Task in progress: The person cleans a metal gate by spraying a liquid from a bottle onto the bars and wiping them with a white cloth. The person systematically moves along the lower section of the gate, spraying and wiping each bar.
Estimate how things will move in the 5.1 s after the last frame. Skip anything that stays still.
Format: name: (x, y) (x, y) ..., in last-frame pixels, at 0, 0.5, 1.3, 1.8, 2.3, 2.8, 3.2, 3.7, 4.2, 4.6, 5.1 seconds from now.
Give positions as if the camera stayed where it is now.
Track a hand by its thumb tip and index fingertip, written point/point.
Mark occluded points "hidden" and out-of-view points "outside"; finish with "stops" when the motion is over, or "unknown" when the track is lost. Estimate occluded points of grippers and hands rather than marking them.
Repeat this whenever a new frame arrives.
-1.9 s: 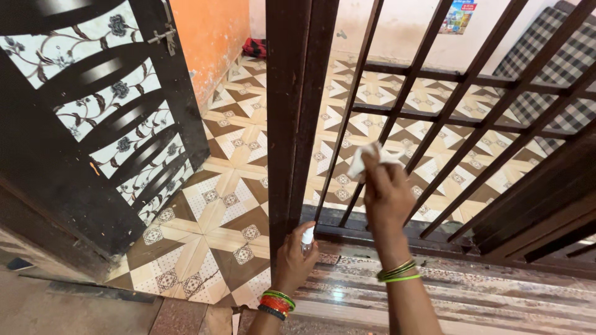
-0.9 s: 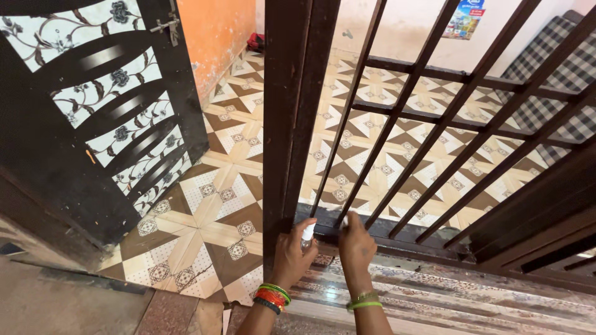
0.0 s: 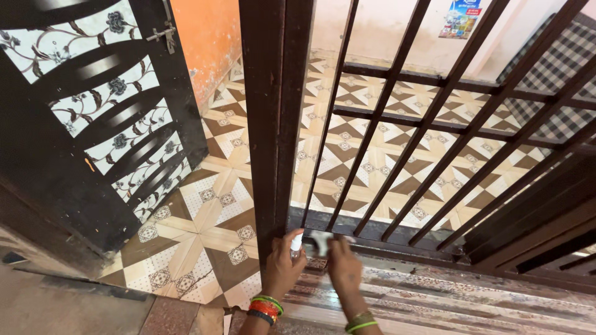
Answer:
small clear spray bottle with white cap: (296, 246) (291, 247) (292, 248) (291, 247) (317, 263) (307, 252) (323, 252) (340, 256) (334, 256) (367, 260) (356, 255)
white cloth: (323, 242) (353, 248) (331, 241) (333, 246) (351, 248) (331, 244) (365, 249) (401, 252) (357, 248) (426, 259) (368, 252)
left hand: (303, 251)/(299, 229) (299, 253)/(295, 231) (299, 253)/(295, 232) (299, 252)/(295, 229) (321, 269)/(321, 246) (315, 255)/(313, 236) (331, 254)/(326, 234) (346, 262)/(343, 239) (342, 262)/(335, 238) (373, 265)/(373, 243) (362, 260)/(359, 239)
right hand: (331, 252)/(329, 241) (358, 256)/(359, 244) (316, 247)/(318, 232) (330, 250)/(330, 241) (343, 251)/(349, 242) (317, 255)/(316, 241) (359, 255)/(361, 243) (395, 256)/(393, 244) (350, 257)/(347, 236) (422, 263)/(423, 257) (379, 264)/(364, 241)

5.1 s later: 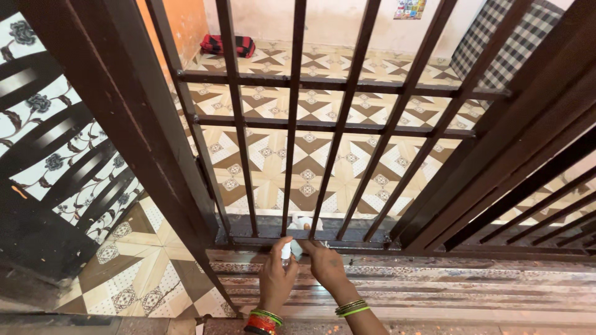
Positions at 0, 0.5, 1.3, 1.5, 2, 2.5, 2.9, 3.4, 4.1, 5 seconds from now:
small clear spray bottle with white cap: (286, 254) (307, 257) (306, 259) (313, 260) (308, 263) (337, 269) (329, 263) (327, 268) (312, 268) (353, 260)
white cloth: (304, 248) (353, 244) (353, 245) (355, 248) (320, 244) (359, 246) (338, 243) (354, 250) (347, 246) (389, 231)
left hand: (293, 258)/(287, 238) (312, 262)/(309, 241) (312, 262)/(307, 242) (319, 265)/(314, 244) (315, 264)/(308, 245) (344, 271)/(339, 253) (336, 268)/(330, 249) (334, 273)/(329, 251) (319, 272)/(313, 249) (360, 266)/(355, 243)
right hand: (315, 258)/(299, 238) (350, 251)/(350, 236) (345, 254)/(347, 230) (343, 263)/(351, 235) (323, 257)/(319, 238) (356, 254)/(356, 238) (339, 252)/(337, 229) (346, 260)/(350, 239) (357, 261)/(343, 237) (394, 239)/(389, 227)

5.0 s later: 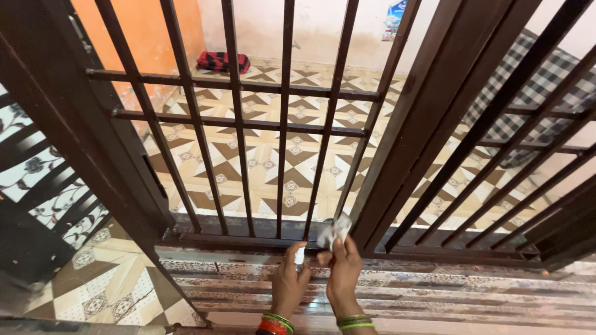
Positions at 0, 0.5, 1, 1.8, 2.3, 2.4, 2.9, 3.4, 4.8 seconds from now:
small clear spray bottle with white cap: (299, 259) (289, 256) (299, 256) (306, 248) (305, 246) (305, 246) (310, 248) (317, 250) (321, 247)
white cloth: (335, 232) (331, 227) (341, 196) (331, 203) (336, 223) (354, 206) (330, 257) (376, 191) (364, 201)
left hand: (306, 264)/(301, 242) (296, 260)/(291, 240) (305, 259)/(301, 239) (314, 251)/(309, 232) (312, 252)/(306, 231) (313, 251)/(307, 229) (318, 253)/(312, 233) (325, 256)/(320, 235) (329, 250)/(322, 231)
right hand: (338, 239)/(337, 228) (332, 235)/(336, 225) (340, 211)/(348, 189) (335, 213)/(333, 194) (345, 231)/(342, 215) (360, 220)/(358, 203) (336, 261)/(331, 247) (383, 194)/(377, 191) (361, 211)/(352, 197)

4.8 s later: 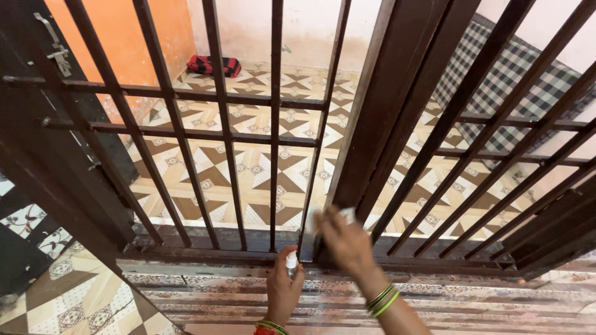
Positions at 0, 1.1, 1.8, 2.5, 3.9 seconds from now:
small clear spray bottle with white cap: (292, 263) (305, 264) (291, 261) (269, 274) (298, 270)
white cloth: (333, 217) (376, 182) (336, 207) (305, 269) (347, 168)
left hand: (300, 267)/(293, 247) (312, 268)/(305, 247) (302, 262)/(291, 244) (283, 275)/(266, 253) (311, 271)/(299, 251)
right hand: (330, 227)/(320, 213) (370, 199)/(369, 185) (336, 218)/(332, 211) (311, 286)/(303, 272) (353, 183)/(344, 176)

